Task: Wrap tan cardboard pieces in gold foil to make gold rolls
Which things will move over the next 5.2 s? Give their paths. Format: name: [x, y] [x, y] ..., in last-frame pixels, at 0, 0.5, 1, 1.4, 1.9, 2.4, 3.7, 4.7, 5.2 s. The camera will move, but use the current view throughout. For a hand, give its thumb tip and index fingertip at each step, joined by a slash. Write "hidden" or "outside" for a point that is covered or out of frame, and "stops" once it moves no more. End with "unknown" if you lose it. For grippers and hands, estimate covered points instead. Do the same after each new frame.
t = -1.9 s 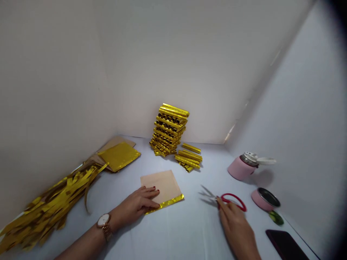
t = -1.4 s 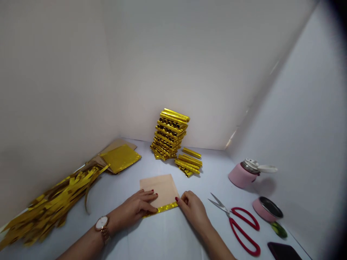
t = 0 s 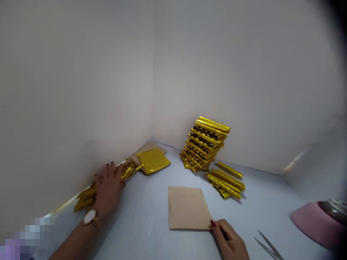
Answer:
gold foil sheet with tan backing: [188, 209] [189, 207] [190, 216] [190, 213] [190, 213] [191, 213] [190, 213] [199, 235] [201, 235]
left hand: [120, 178]/[123, 166] [185, 228]/[191, 221] [184, 234]/[189, 239] [178, 223]/[182, 227] [177, 219]/[180, 214] [178, 218]/[184, 207] outside/[198, 234] [181, 238]/[183, 213] [180, 236]/[187, 208]
right hand: [211, 223]/[211, 235] [214, 220]/[215, 236] [209, 248]/[201, 240] [210, 235]/[209, 243] [211, 232]/[213, 241] [212, 233]/[214, 242] [187, 251]/[187, 228] unknown

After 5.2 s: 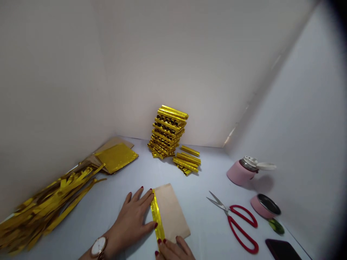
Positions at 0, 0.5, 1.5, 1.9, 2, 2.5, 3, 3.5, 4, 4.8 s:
gold foil sheet with tan backing: [169, 213] [169, 216] [161, 233] [162, 233] [162, 233] [160, 224] stops
left hand: [150, 222]/[157, 194] [154, 221]/[162, 217] [145, 234]/[152, 227] outside/[154, 232] [150, 257]/[156, 233] [147, 238]/[150, 248] [144, 236]/[149, 226] [146, 249]/[163, 240] outside/[155, 241] [143, 228]/[159, 213]

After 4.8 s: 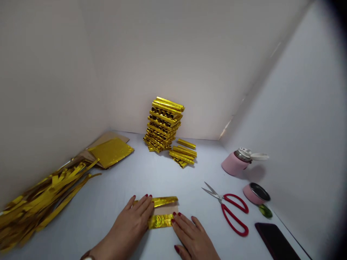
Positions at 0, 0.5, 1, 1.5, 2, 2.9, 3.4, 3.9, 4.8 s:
gold foil sheet with tan backing: [158, 212] [157, 211] [151, 210] [158, 208] [156, 208] [153, 203] [152, 200] [153, 198] [153, 195]
left hand: [140, 219]/[155, 205] [147, 225]/[155, 207] [140, 225]/[142, 203] [168, 231]/[163, 199] [152, 208]/[162, 195] [144, 194]/[149, 181] [152, 210]/[157, 193] [151, 225]/[150, 223] [147, 217]/[154, 218]
right hand: [180, 239]/[171, 224] [142, 241]/[146, 203] [160, 225]/[162, 196] [162, 223]/[161, 197] [158, 245]/[156, 208] [155, 251]/[146, 214] [171, 215]/[160, 207] [164, 219]/[160, 219] [167, 211]/[163, 218]

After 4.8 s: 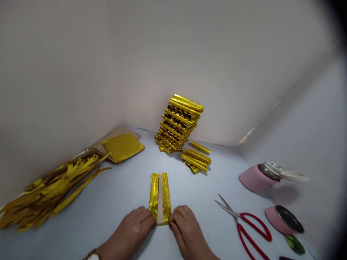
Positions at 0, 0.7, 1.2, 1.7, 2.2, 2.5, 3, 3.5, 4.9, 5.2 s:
gold foil sheet with tan backing: [160, 199] [160, 199] [160, 199] [154, 198] [155, 197] [155, 198] [168, 207] [170, 209] [162, 226] [159, 216]
left hand: [153, 222]/[160, 225] [154, 226]/[159, 227] [150, 239]/[161, 224] [141, 240]/[155, 221] [141, 237]/[150, 222] [149, 238]/[150, 221] [147, 219]/[155, 211] [143, 218]/[157, 206] [155, 208]/[158, 206] [154, 205]/[160, 195]
right hand: [175, 220]/[170, 227] [173, 218]/[173, 224] [163, 242]/[156, 232] [174, 237]/[166, 223] [170, 236]/[164, 220] [171, 236]/[163, 220] outside/[146, 230] [145, 240]/[151, 202] unknown

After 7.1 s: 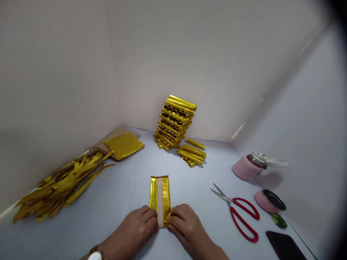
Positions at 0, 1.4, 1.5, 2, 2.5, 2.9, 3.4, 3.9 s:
gold foil sheet with tan backing: [160, 201] [161, 197] [161, 197] [160, 197] [160, 198] [152, 193] [152, 192] [149, 196]
left hand: [156, 225]/[156, 230] [149, 233]/[162, 220] [149, 234]/[162, 220] [150, 230]/[159, 221] [151, 229]/[158, 222] [162, 237]/[165, 220] [161, 234]/[164, 218] [169, 247]/[168, 221]
right hand: [168, 223]/[166, 225] [172, 212]/[171, 217] [172, 212]/[171, 218] [172, 214]/[170, 223] [177, 223]/[171, 215] [172, 216]/[167, 200] [168, 221]/[165, 207] [169, 212]/[163, 201]

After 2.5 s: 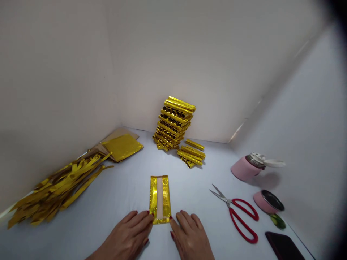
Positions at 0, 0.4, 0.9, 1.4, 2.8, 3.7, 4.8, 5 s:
gold foil sheet with tan backing: [160, 199] [152, 195] [152, 193] [148, 197] [155, 205] stops
left hand: [150, 232]/[158, 224] [162, 239]/[164, 222] [161, 236]/[164, 220] [169, 250]/[168, 222] [138, 210]/[142, 216] [133, 212]/[143, 211] [137, 212]/[141, 211] [137, 210]/[142, 211]
right hand: [177, 224]/[170, 217] [172, 218]/[167, 202] [168, 223]/[164, 209] [168, 214]/[163, 202] [178, 212]/[171, 211] [178, 211]/[172, 211] [177, 212]/[173, 215] [178, 210]/[174, 215]

